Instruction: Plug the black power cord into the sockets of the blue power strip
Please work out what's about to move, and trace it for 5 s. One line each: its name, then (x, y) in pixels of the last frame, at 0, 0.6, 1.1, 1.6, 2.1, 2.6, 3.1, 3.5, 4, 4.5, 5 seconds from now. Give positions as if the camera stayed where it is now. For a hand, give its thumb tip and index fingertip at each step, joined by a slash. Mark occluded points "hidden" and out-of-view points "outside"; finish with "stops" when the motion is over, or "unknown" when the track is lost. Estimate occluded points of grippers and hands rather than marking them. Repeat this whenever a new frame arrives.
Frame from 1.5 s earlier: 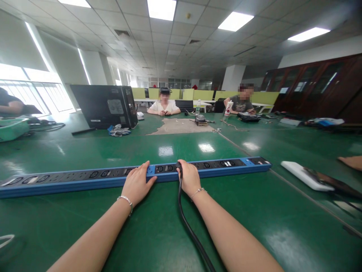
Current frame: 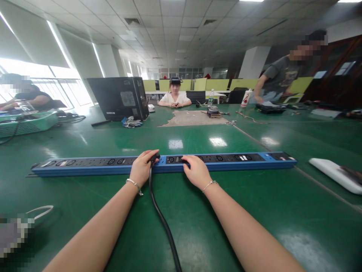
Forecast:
black power cord with plug: (159, 212) (159, 213) (156, 213) (158, 215) (158, 214) (117, 217) (116, 219) (120, 221) (120, 216) (150, 212) (151, 214)
left hand: (157, 158)/(159, 151) (159, 159)/(163, 152) (163, 161)/(165, 155) (162, 162)/(165, 155) (162, 160)/(165, 154) (126, 158)/(128, 152) (130, 162)/(133, 156) (131, 163)/(133, 156) (134, 157)/(134, 148) (160, 158)/(161, 150) (162, 161)/(165, 154)

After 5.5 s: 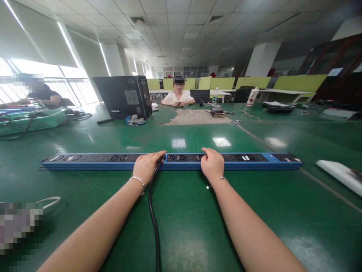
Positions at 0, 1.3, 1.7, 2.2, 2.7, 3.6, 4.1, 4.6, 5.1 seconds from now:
black power cord with plug: (152, 212) (185, 210) (185, 210) (186, 212) (187, 209) (190, 210) (245, 211) (251, 216) (244, 222)
left hand: (163, 160)/(165, 153) (191, 154)/(193, 147) (192, 156)/(194, 149) (191, 158)/(195, 152) (187, 166)/(187, 151) (185, 166)/(181, 154) stops
right hand: (206, 156)/(201, 150) (212, 155)/(208, 152) (212, 155)/(208, 152) (210, 155)/(205, 150) (194, 163)/(187, 151) (191, 157)/(187, 149) (234, 147)/(232, 142) (234, 153)/(232, 148) (232, 158)/(228, 152)

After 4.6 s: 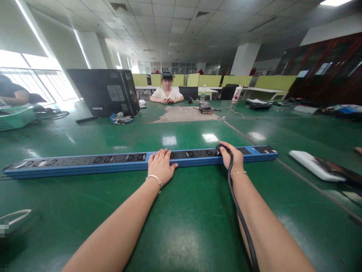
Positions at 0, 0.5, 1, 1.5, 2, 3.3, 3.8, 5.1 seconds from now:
black power cord with plug: (236, 206) (231, 211) (246, 201) (266, 208) (264, 205) (275, 207) (274, 209) (248, 207)
right hand: (221, 148)/(219, 143) (220, 153)/(216, 147) (242, 145)/(241, 139) (247, 149)/(245, 145) (249, 149)/(246, 144) (257, 149)/(256, 144) (250, 148)/(249, 144) (226, 148)/(224, 143)

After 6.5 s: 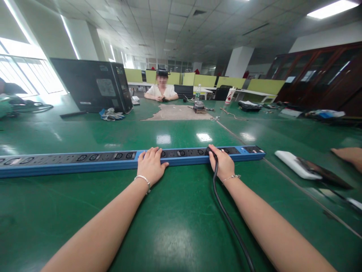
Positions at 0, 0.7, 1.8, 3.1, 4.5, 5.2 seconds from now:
black power cord with plug: (222, 209) (191, 208) (182, 214) (175, 205) (130, 214) (104, 212)
left hand: (166, 162)/(162, 150) (166, 162)/(163, 149) (168, 162)/(170, 146) (175, 148)/(176, 141) (145, 158)/(143, 152) (106, 148)/(101, 144)
right hand: (210, 153)/(208, 146) (173, 152)/(171, 145) (175, 159)/(172, 146) (174, 158)/(172, 151) (175, 162)/(171, 150) (175, 162)/(171, 151)

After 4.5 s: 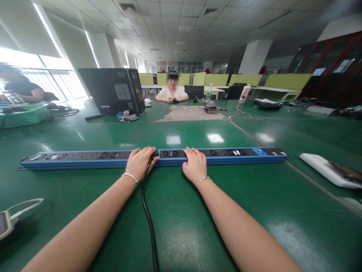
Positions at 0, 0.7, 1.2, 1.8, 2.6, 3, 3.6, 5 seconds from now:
black power cord with plug: (146, 209) (123, 205) (111, 207) (113, 212) (115, 213) (118, 207) (142, 206) (159, 205)
left hand: (159, 157)/(157, 151) (125, 147)/(120, 143) (121, 153)/(119, 147) (124, 158)/(122, 150) (124, 157)/(121, 151) (137, 151)/(134, 145) (153, 152)/(153, 148) (175, 152)/(173, 147)
right hand: (187, 162)/(183, 151) (188, 162)/(184, 151) (188, 162)/(184, 151) (188, 162)/(184, 151) (188, 161)/(183, 151) (188, 161)/(183, 151) (188, 161)/(183, 151) (194, 158)/(189, 148)

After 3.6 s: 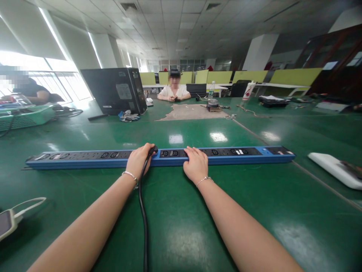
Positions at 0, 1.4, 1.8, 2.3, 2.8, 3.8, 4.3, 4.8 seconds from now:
black power cord with plug: (142, 206) (159, 206) (174, 205) (173, 207) (179, 211) (181, 206) (182, 203) (212, 207)
left hand: (154, 152)/(153, 148) (175, 152)/(174, 147) (185, 151)/(184, 146) (185, 151)/(183, 146) (185, 153)/(185, 151) (179, 160)/(181, 147) (181, 160)/(180, 150) (184, 162)/(179, 150)
right hand: (188, 161)/(184, 150) (195, 158)/(190, 147) (196, 156)/(191, 148) (196, 156)/(190, 148) (196, 156)/(191, 145) (182, 154)/(185, 145) (182, 146)/(184, 143) unknown

